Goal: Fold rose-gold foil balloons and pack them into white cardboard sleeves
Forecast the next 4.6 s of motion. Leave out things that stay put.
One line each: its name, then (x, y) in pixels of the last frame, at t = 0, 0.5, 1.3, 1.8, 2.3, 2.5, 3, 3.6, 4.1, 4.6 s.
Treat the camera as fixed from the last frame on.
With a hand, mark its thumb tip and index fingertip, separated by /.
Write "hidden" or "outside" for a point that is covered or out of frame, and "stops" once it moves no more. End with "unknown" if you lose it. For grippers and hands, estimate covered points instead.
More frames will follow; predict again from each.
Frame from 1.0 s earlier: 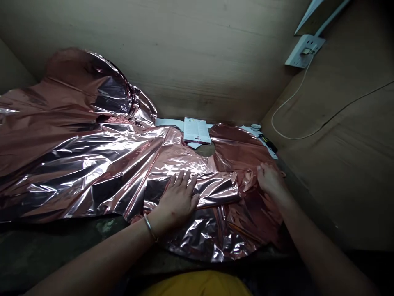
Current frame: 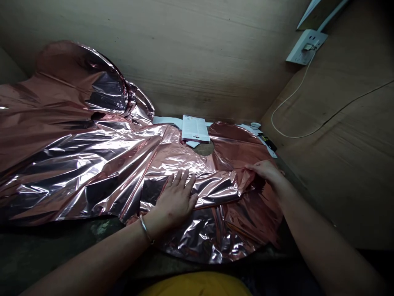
folded rose-gold foil balloon: (202, 189) (202, 189) (202, 193) (200, 192) (201, 212) (206, 209) (210, 198) (207, 205) (202, 198) (200, 196)

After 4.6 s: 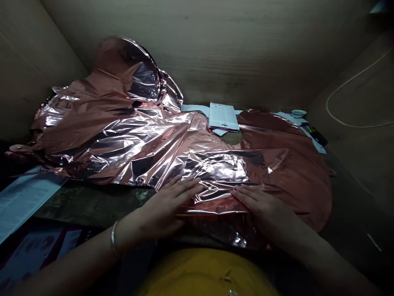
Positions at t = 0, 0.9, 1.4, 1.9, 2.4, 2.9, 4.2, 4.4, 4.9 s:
folded rose-gold foil balloon: (227, 181) (233, 191) (225, 192) (226, 185) (234, 183) (229, 183) (225, 177) (216, 174) (228, 187)
left hand: (188, 213)/(204, 194) (189, 207)/(196, 198) (189, 210)/(196, 199) (185, 190)/(181, 171) (182, 190)/(185, 174) (182, 193)/(185, 187) (189, 200)/(198, 199) (200, 209)/(207, 209) (209, 195)/(223, 194)
right hand: (251, 205)/(232, 193) (289, 232)/(272, 198) (271, 224)/(245, 201) (255, 189)/(254, 196) (278, 196)/(268, 190) unknown

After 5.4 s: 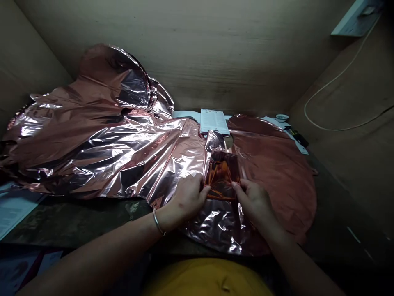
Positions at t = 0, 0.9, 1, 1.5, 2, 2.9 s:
folded rose-gold foil balloon: (222, 169) (217, 172) (217, 172) (221, 206) (220, 182) (209, 181)
left hand: (208, 187)/(206, 186) (211, 211)/(218, 173) (210, 201)/(218, 172) (209, 224)/(216, 215) (201, 196)/(200, 194) (204, 180)/(195, 181)
right hand: (234, 183)/(233, 192) (233, 196)/(218, 174) (234, 192)/(218, 174) (233, 218)/(220, 207) (230, 190)/(232, 198) (218, 194)/(213, 180)

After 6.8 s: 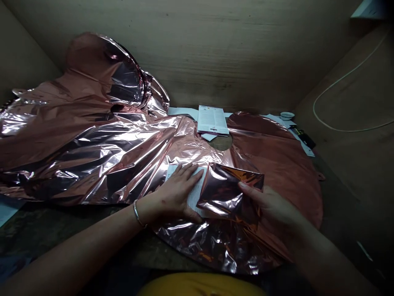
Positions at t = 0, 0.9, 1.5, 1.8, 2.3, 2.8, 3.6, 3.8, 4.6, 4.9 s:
folded rose-gold foil balloon: (230, 194) (219, 199) (272, 190) (253, 200) (240, 193) hidden hidden hidden hidden hidden
white cardboard sleeve: (193, 191) (203, 173) (208, 191) (208, 196) (209, 200) (207, 200) (205, 194) (202, 196) (194, 197) (195, 197)
left hand: (199, 222)/(205, 171) (200, 216)/(207, 176) (203, 223)/(211, 167) (201, 227)/(216, 172) (202, 231)/(220, 177) (202, 234)/(221, 178) (204, 220)/(206, 197) (194, 231)/(202, 201) (189, 220)/(197, 209) (190, 220)/(197, 210)
right hand: (238, 182)/(230, 179) (227, 187)/(219, 181) (275, 181)/(272, 173) (258, 192)/(248, 186) (241, 211)/(231, 200) (222, 204)/(218, 203) (227, 214)/(216, 200) (226, 217)/(216, 201) (202, 215)/(194, 211) (206, 218)/(196, 220)

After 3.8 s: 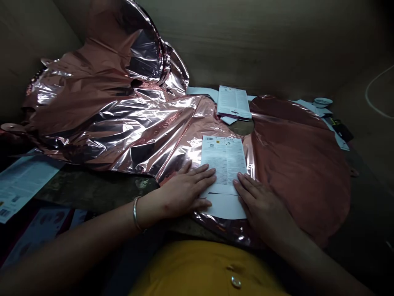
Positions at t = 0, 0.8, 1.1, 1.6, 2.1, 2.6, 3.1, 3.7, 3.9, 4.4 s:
left hand: (211, 205)/(219, 180) (205, 195)/(213, 187) stops
right hand: (242, 197)/(232, 182) (219, 192)/(211, 187) (222, 195)/(213, 196) (222, 192)/(215, 193) (216, 189)/(212, 191) (221, 194)/(211, 191) (224, 194)/(216, 195) (221, 190)/(216, 193) (217, 189)/(213, 193) (236, 190)/(234, 196)

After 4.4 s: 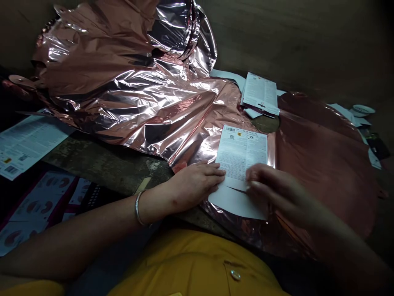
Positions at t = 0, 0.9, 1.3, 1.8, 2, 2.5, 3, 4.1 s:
white cardboard sleeve: (242, 167) (237, 162) (237, 160) (238, 159) (237, 155) (267, 165) (270, 172) (274, 182)
left hand: (222, 187)/(228, 181) (234, 210)/(231, 193) (233, 197)/(229, 196) (227, 179)/(228, 149) (229, 181)/(229, 143) (289, 220)/(280, 195) (308, 222)/(288, 197) (323, 236)/(305, 207)
right hand: (259, 189)/(255, 194) (252, 213)/(248, 197) (258, 205)/(248, 200) (253, 189)/(264, 180) (255, 186)/(263, 176) (343, 205)/(312, 190) (319, 229)/(296, 198) (369, 287)/(376, 254)

